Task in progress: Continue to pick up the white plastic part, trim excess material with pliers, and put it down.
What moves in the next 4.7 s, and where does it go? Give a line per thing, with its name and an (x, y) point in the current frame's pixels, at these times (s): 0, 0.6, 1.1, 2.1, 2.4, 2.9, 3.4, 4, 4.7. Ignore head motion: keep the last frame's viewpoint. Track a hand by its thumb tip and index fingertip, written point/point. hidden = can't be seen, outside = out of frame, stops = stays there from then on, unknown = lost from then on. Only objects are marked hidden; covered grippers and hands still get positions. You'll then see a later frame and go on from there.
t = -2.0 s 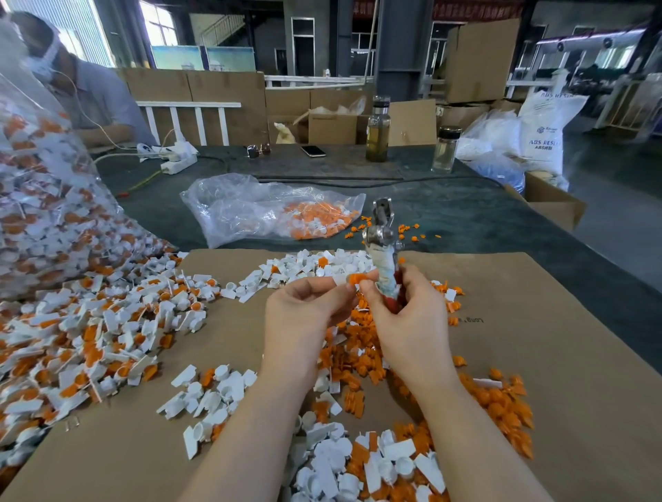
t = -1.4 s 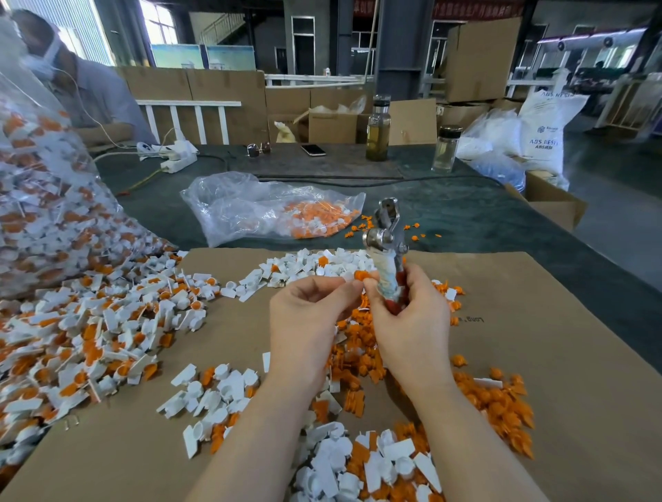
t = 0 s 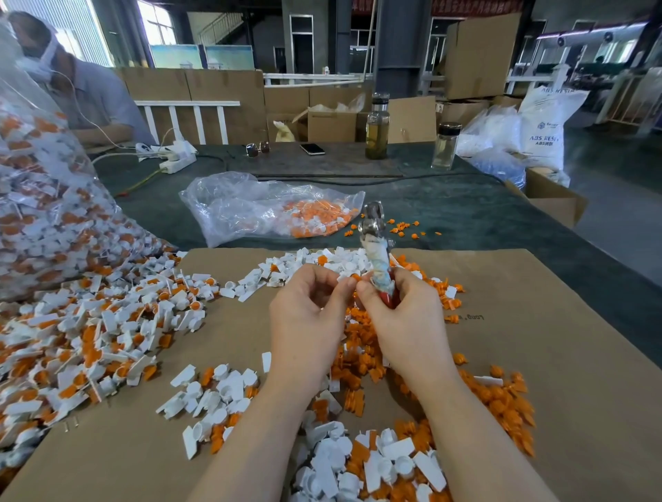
metal pliers with taped handle: (376, 253) (372, 266) (350, 289) (362, 279) (379, 272) (377, 274) (340, 311) (369, 280) (375, 270)
white plastic part: (345, 278) (318, 271) (311, 265) (246, 265) hidden hidden hidden hidden hidden
small orange plastic insert: (355, 277) (330, 269) (322, 264) (239, 265) hidden hidden hidden hidden hidden
left hand: (349, 275)/(346, 286) (326, 269)/(327, 276) (316, 265)/(318, 272) (243, 267)/(254, 263) (173, 300)/(182, 285) (227, 263)/(237, 264) (324, 321)/(314, 313) (288, 317)/(294, 305) (320, 335)/(329, 330)
right hand: (358, 278)/(362, 286) (358, 308)/(358, 301) (344, 335)/(341, 318) (364, 315)/(361, 311) (377, 303)/(378, 305) (375, 303)/(381, 309) (346, 342)/(358, 341) (368, 313)/(376, 312) (365, 306)/(371, 304)

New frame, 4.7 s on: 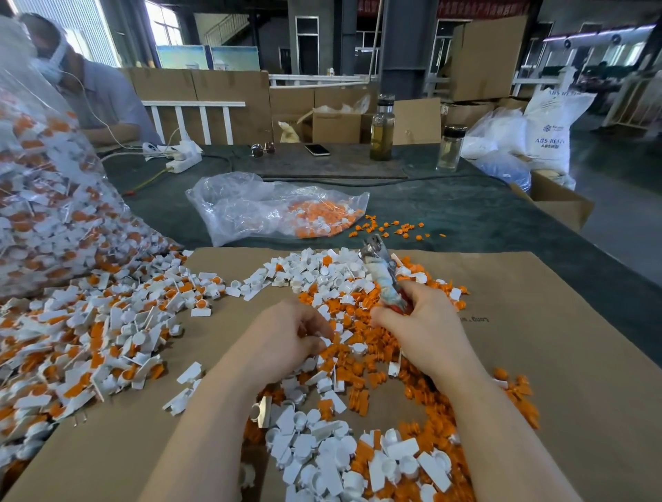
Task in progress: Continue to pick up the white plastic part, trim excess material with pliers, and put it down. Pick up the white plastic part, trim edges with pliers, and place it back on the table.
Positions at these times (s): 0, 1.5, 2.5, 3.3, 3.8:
metal pliers with taped handle: (381, 271) (375, 265) (386, 259) (376, 261) (369, 284)
white plastic part: (325, 341) (342, 289) (362, 294) (348, 286) (323, 270)
small orange plastic insert: hidden (362, 295) (371, 290) (356, 287) (335, 270)
left hand: (324, 335)/(334, 330) (343, 297)/(340, 289) (366, 293)/(364, 296) (353, 283)/(346, 291) (330, 272)/(329, 276)
right hand: (370, 307)/(376, 305) (361, 295)/(370, 298) (370, 291)/(384, 301) (364, 301)/(364, 294) (366, 319)/(358, 302)

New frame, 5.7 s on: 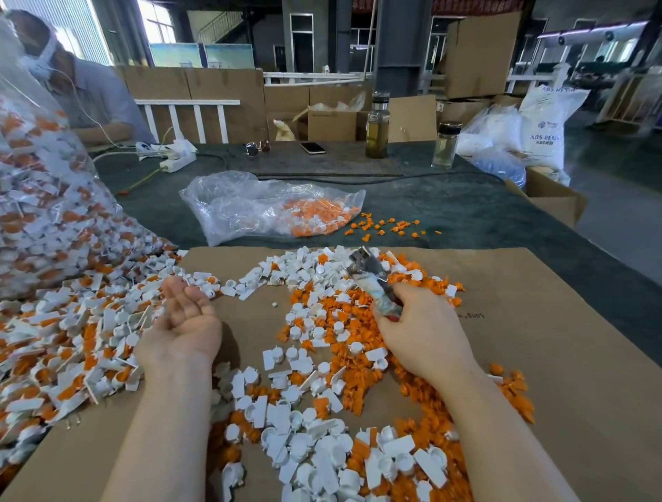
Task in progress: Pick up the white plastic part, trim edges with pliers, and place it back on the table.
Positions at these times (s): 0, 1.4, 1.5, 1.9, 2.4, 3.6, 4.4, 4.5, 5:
metal pliers with taped handle: (372, 283) (354, 307) (354, 307) (354, 310) (364, 283) (379, 256) (380, 256) (378, 256) (369, 262)
white plastic part: hidden hidden hidden hidden (315, 293) (339, 281) (354, 286) (355, 286) (348, 282)
left hand: (163, 316)/(164, 286) (325, 338)/(320, 325) (330, 341)/(325, 321) (318, 336)/(321, 330) (307, 289)/(318, 279) (341, 288)/(335, 288) (361, 286)/(354, 292) (359, 287)/(354, 292) (357, 278)/(346, 291)
right hand: (372, 304)/(380, 311) (361, 327)/(370, 314) (361, 326)/(369, 313) (360, 329)/(368, 317) (356, 305)/(370, 300) (357, 284)/(362, 271) (362, 282)/(370, 281) (360, 283)/(369, 279) (363, 295)/(365, 288)

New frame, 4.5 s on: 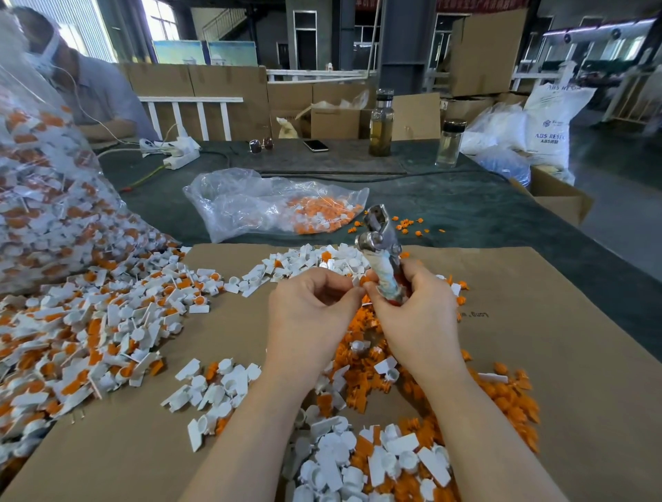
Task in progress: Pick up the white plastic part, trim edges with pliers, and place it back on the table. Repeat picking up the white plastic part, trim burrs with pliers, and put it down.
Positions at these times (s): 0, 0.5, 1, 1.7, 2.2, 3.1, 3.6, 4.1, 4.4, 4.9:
metal pliers with taped handle: (383, 254) (374, 259) (373, 278) (362, 290) (359, 288) (359, 298) (349, 308) (338, 315) (348, 311) (375, 274)
white plastic part: (359, 284) (352, 280) (327, 270) (324, 265) (311, 263) hidden hidden hidden hidden hidden
small orange plastic insert: (368, 278) (363, 280) (339, 270) (335, 265) (318, 261) hidden hidden hidden hidden hidden
left hand: (363, 285)/(358, 289) (362, 275)/(350, 289) (333, 270)/(332, 274) (326, 268)/(331, 270) (314, 264)/(319, 267) unknown
right hand: (365, 281)/(373, 276) (368, 293)/(370, 285) (365, 314)/(364, 296) (360, 320)/(355, 320) (363, 319)/(357, 317) (361, 320)/(371, 319) (355, 330)/(365, 323) (333, 339)/(362, 337) (352, 333)/(364, 327) (366, 309)/(380, 308)

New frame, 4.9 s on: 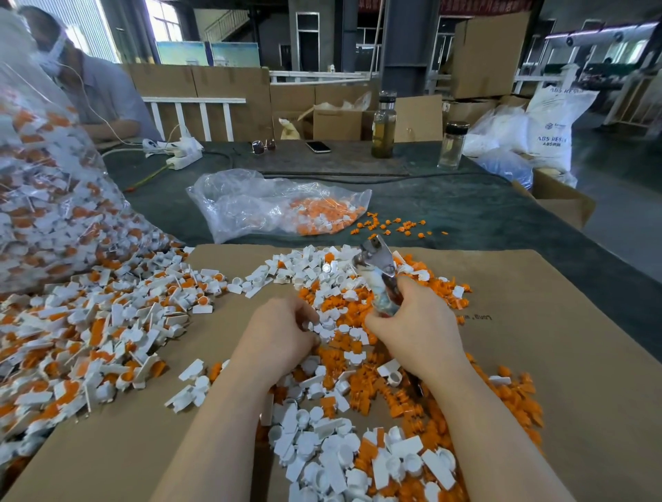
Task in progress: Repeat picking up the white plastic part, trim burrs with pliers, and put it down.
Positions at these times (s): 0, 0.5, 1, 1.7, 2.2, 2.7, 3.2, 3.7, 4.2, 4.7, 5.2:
metal pliers with taped handle: (379, 275) (387, 264) (390, 262) (387, 262) (391, 261) (388, 263) (383, 263) (371, 289) (367, 290) (364, 290) (387, 278)
white plastic part: (311, 327) (330, 284) (344, 290) (346, 278) (357, 278) (363, 282) (350, 278) (331, 267) (333, 265) (331, 264) hidden
small orange plastic insert: hidden hidden (362, 290) (363, 281) (368, 278) (372, 281) (359, 279) (342, 267) (343, 266) (342, 266) hidden
left hand: (314, 330)/(320, 317) (319, 285)/(325, 277) (354, 300)/(344, 295) (353, 285)/(341, 281) (363, 285)/(357, 278) (369, 285)/(366, 281) (354, 276)/(348, 280) (341, 269)/(334, 269) (341, 270)/(336, 269) (338, 270)/(333, 269) (203, 280)/(210, 269)
right hand: (369, 310)/(384, 310) (368, 288)/(372, 280) (365, 287)/(370, 280) (361, 284)/(372, 277) (367, 281)/(379, 278) (369, 284)/(379, 284) (369, 294)/(368, 287) (362, 321)/(361, 310) (364, 319)/(356, 319) (366, 319)/(362, 324) (383, 300)/(387, 302)

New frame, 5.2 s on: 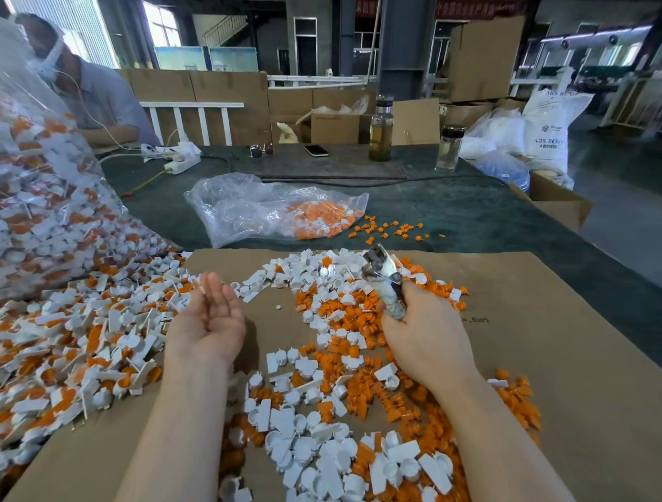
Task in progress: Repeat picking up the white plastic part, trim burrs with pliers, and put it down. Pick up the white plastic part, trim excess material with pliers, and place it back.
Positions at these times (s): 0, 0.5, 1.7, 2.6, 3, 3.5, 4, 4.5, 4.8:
metal pliers with taped handle: (384, 282) (386, 283) (374, 302) (393, 265) (391, 264) (395, 263) (391, 265) (382, 268) (388, 268)
white plastic part: hidden hidden (323, 341) (336, 283) (345, 281) (354, 280) (362, 287) (355, 284) (342, 279)
small orange plastic insert: hidden hidden hidden (367, 285) (363, 283) (368, 279) (371, 284) (365, 283) (352, 280)
left hand: (201, 286)/(207, 274) (163, 289)/(191, 275) (331, 346)/(330, 337) (349, 286)/(339, 284) (351, 287)/(346, 289) (360, 287)/(354, 287) (368, 288)/(364, 291) (362, 285)/(353, 293) (349, 279)/(343, 286)
right hand: (380, 303)/(384, 306) (385, 303)/(388, 304) (364, 329)/(383, 325) (367, 287)/(374, 273) (363, 285)/(373, 274) (366, 283)/(378, 272) (365, 284)/(377, 276) (365, 291)/(370, 279) (369, 293)/(368, 274)

